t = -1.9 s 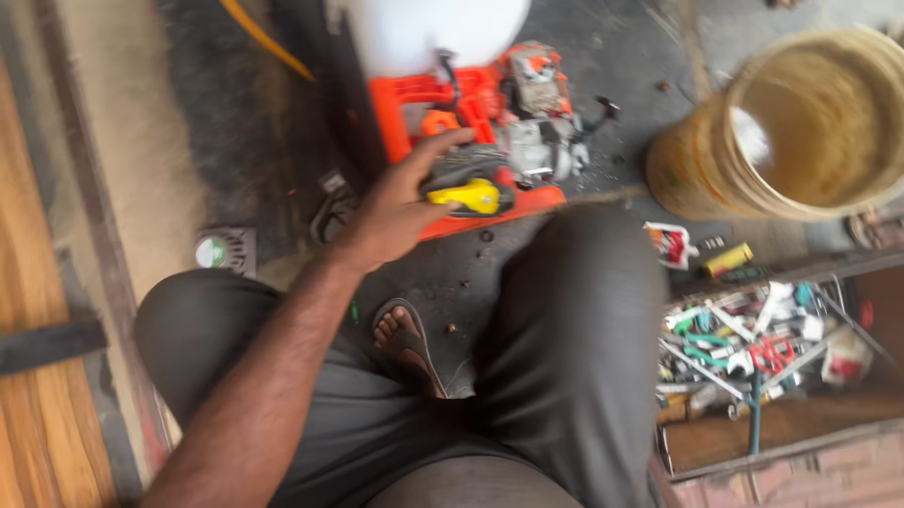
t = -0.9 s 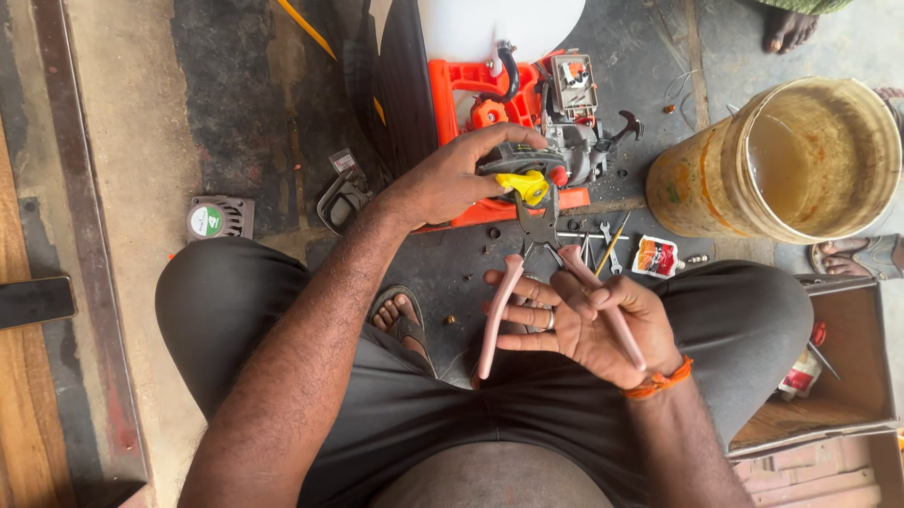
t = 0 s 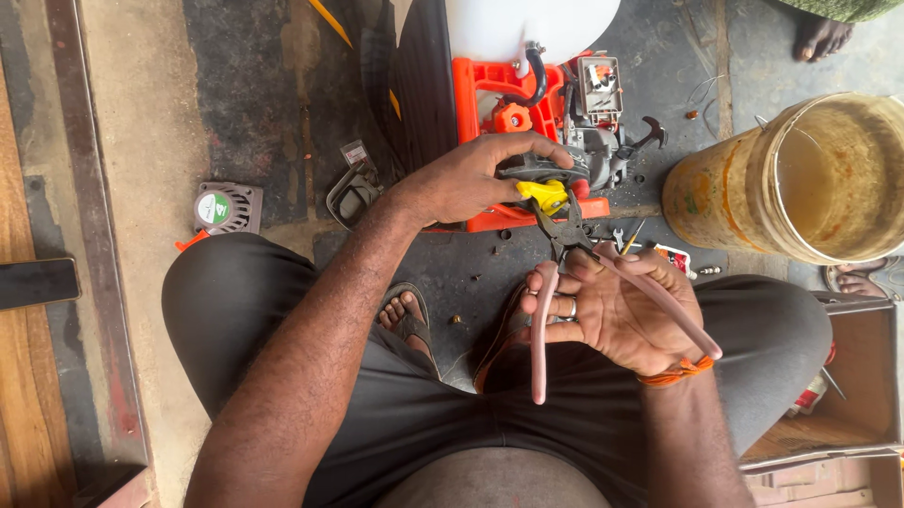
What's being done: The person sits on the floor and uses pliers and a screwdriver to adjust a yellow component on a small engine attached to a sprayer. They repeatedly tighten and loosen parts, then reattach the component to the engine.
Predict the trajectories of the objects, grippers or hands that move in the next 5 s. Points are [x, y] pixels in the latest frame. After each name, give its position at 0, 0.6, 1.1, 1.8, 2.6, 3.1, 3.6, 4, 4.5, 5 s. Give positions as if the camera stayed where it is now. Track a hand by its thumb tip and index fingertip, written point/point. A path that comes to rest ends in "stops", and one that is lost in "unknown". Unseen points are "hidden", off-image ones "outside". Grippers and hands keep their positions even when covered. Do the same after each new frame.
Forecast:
grey throttle control with yellow lever: [544, 183] [548, 186] [546, 181] [545, 182] [553, 187] [572, 190] [569, 188] [577, 192] [587, 201] [590, 211]
pink-handled pliers: [568, 258] [609, 272] [570, 262] [562, 255] [565, 258] [585, 280] [641, 302] [599, 298] [610, 268] [616, 276]
left hand: [538, 203]/[570, 164] [527, 195]/[562, 157] [527, 194]/[564, 160] [520, 193]/[566, 160] [540, 202]/[579, 173] [548, 206]/[575, 160] [554, 208]/[585, 152] [558, 207]/[600, 160] [564, 216]/[621, 159] [571, 225]/[614, 186]
right hand: [637, 258]/[592, 280] [622, 287]/[613, 302] [609, 285]/[604, 292] [598, 249]/[597, 281] [584, 243]/[530, 254] [579, 279]/[546, 282] [622, 301]/[585, 294] [613, 329]/[581, 319] [646, 284]/[622, 289] [624, 303]/[603, 311]

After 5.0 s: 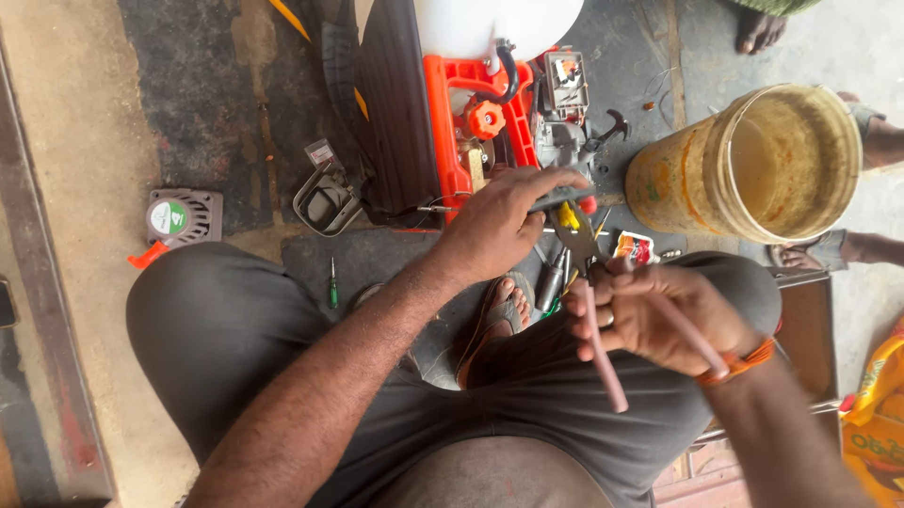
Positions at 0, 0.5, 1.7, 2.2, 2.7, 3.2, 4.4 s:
grey throttle control with yellow lever: [564, 203] [569, 199] [565, 199] [555, 184] [556, 188] [561, 189] [563, 191]
pink-handled pliers: [593, 265] [584, 277] [597, 300] [618, 278] [594, 279] [601, 279] [610, 278]
left hand: [546, 218]/[586, 178] [545, 222]/[582, 171] [540, 219]/[576, 150] [538, 203]/[572, 153] [541, 202]/[577, 162] [544, 206]/[586, 170] [553, 206]/[588, 170]
right hand: [602, 292]/[583, 300] [601, 294]/[586, 297] [608, 326]/[576, 312] [625, 325]/[594, 302] [625, 310]/[586, 308] [630, 291]/[598, 301] [618, 317]/[604, 296]

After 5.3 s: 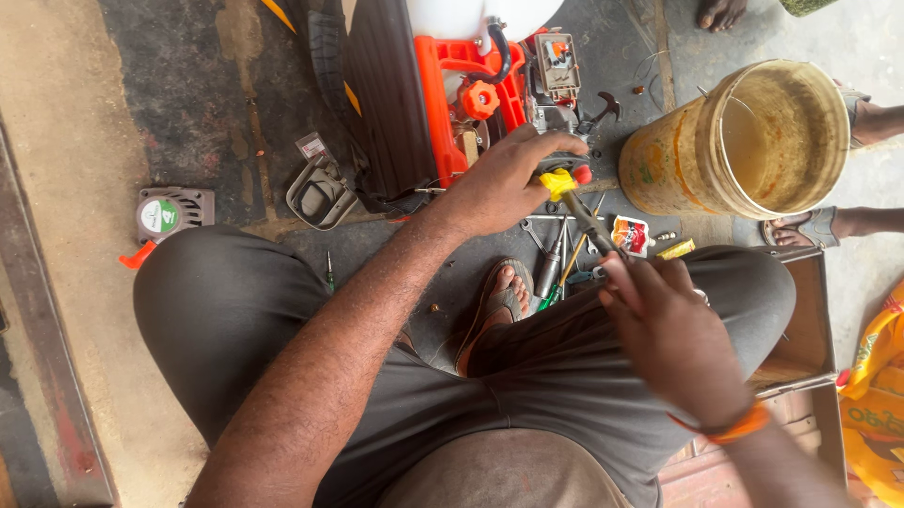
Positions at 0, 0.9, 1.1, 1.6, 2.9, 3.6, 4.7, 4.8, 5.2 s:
grey throttle control with yellow lever: [559, 174] [561, 175] [562, 173] [563, 174] [540, 171] [544, 172] [550, 172] stops
pink-handled pliers: [610, 255] [615, 254] [603, 261] [603, 260] [580, 262] [595, 252] [597, 254] [599, 254] [598, 271]
left hand: [552, 190]/[587, 151] [552, 189]/[588, 148] [549, 190]/[585, 149] [551, 189]/[588, 147] [526, 188]/[562, 149] [531, 189]/[568, 151] [539, 191]/[575, 153] stops
right hand: [611, 295]/[610, 266] [630, 287]/[618, 268] [639, 278]/[594, 281] [636, 279]/[594, 281] [598, 289]/[571, 285] [614, 270]/[591, 272] [616, 268]/[597, 281] [601, 289]/[600, 287] [626, 285]/[589, 287]

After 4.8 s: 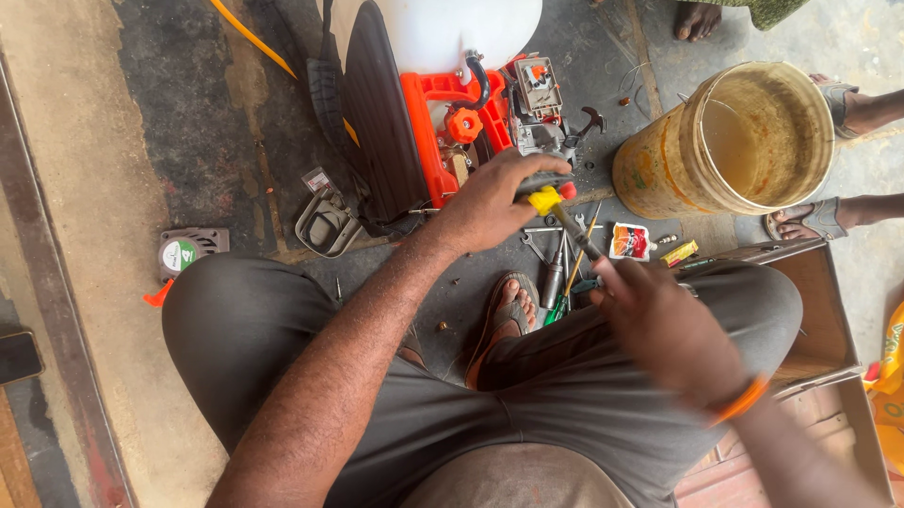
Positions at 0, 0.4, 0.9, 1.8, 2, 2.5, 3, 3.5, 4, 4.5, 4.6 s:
grey throttle control with yellow lever: [544, 190] [545, 188] [546, 191] [539, 191] [543, 195] [549, 201] [549, 203] [555, 198] [543, 190] [516, 148] [510, 147]
pink-handled pliers: [596, 260] [596, 277] [599, 259] [570, 252] [568, 257] [571, 267] [569, 281] [570, 276] [706, 375] hidden hidden
left hand: [535, 208]/[565, 168] [533, 207]/[565, 168] [535, 211]/[567, 171] [530, 208]/[566, 165] [531, 211]/[565, 166] [529, 216]/[564, 167] [529, 220]/[566, 174] [533, 218]/[564, 168] [527, 210]/[553, 155] [505, 133]/[503, 111] [495, 133]/[493, 112]
right hand: [601, 293]/[601, 292] [624, 287]/[589, 292] [602, 300]/[597, 288] [610, 267]/[568, 253] [592, 278]/[569, 287] [593, 299]/[568, 301] [589, 311]/[565, 307] [577, 320]/[555, 309] [763, 409]/[699, 343] [578, 327]/[573, 321] [553, 329]/[549, 323]

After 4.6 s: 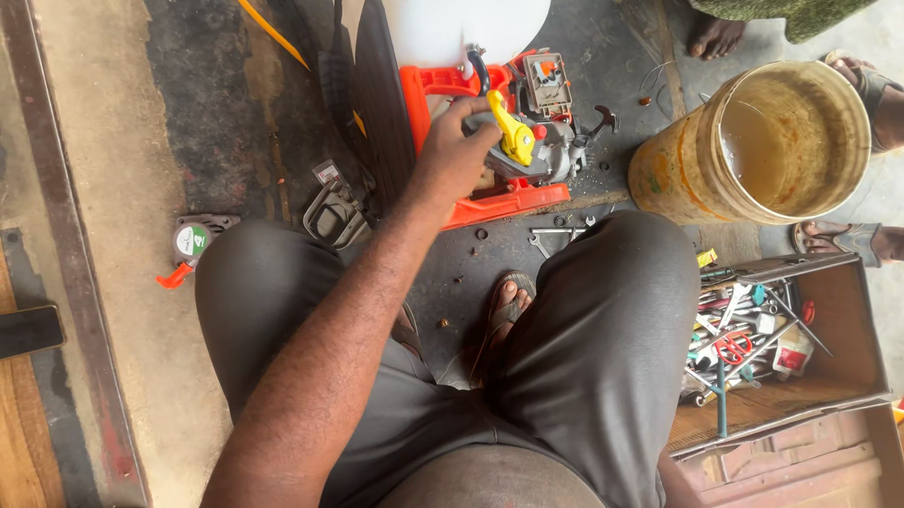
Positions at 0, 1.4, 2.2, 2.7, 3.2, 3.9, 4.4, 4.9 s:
grey throttle control with yellow lever: [516, 144] [544, 156] [583, 186] [623, 194] [641, 202] [646, 196] [639, 199] [605, 176]
left hand: [501, 130]/[500, 108] [532, 152]/[529, 115] [595, 227]/[561, 168] [621, 251]/[594, 209] [630, 242]/[618, 126] [629, 221]/[615, 155] [623, 217]/[625, 160] [604, 215]/[598, 154]
right hand: [559, 332]/[555, 326] [537, 155]/[553, 135] [611, 187]/[613, 174] [670, 193]/[666, 185] [662, 190]/[658, 178] [642, 199]/[628, 175] [635, 200]/[628, 191] [619, 179]/[620, 193]

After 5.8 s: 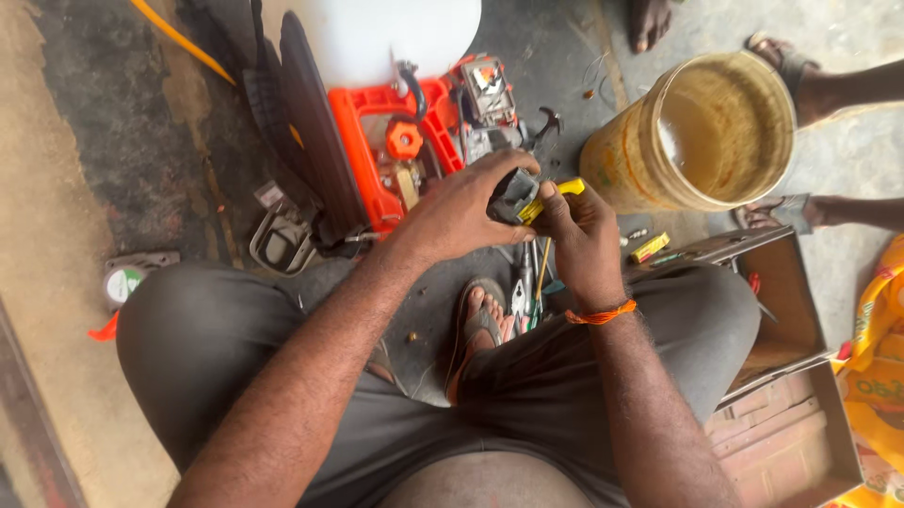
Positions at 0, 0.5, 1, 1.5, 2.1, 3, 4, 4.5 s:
grey throttle control with yellow lever: [520, 199] [505, 210] [491, 198] [456, 181] [359, 149] [311, 163] [320, 176] [422, 184]
left hand: [536, 239]/[536, 165] [513, 251]/[516, 154] [485, 232]/[471, 176] [445, 190]/[441, 159] [322, 155]/[338, 123] [276, 168]/[299, 164] [286, 177]/[301, 161] [407, 176]/[415, 149]
right hand: [548, 191]/[538, 198] [516, 224]/[528, 207] [534, 226]/[538, 206] [565, 327]/[564, 315] [510, 381]/[505, 363] [598, 343]/[597, 343] [716, 319]/[707, 320] [738, 321]/[739, 324]

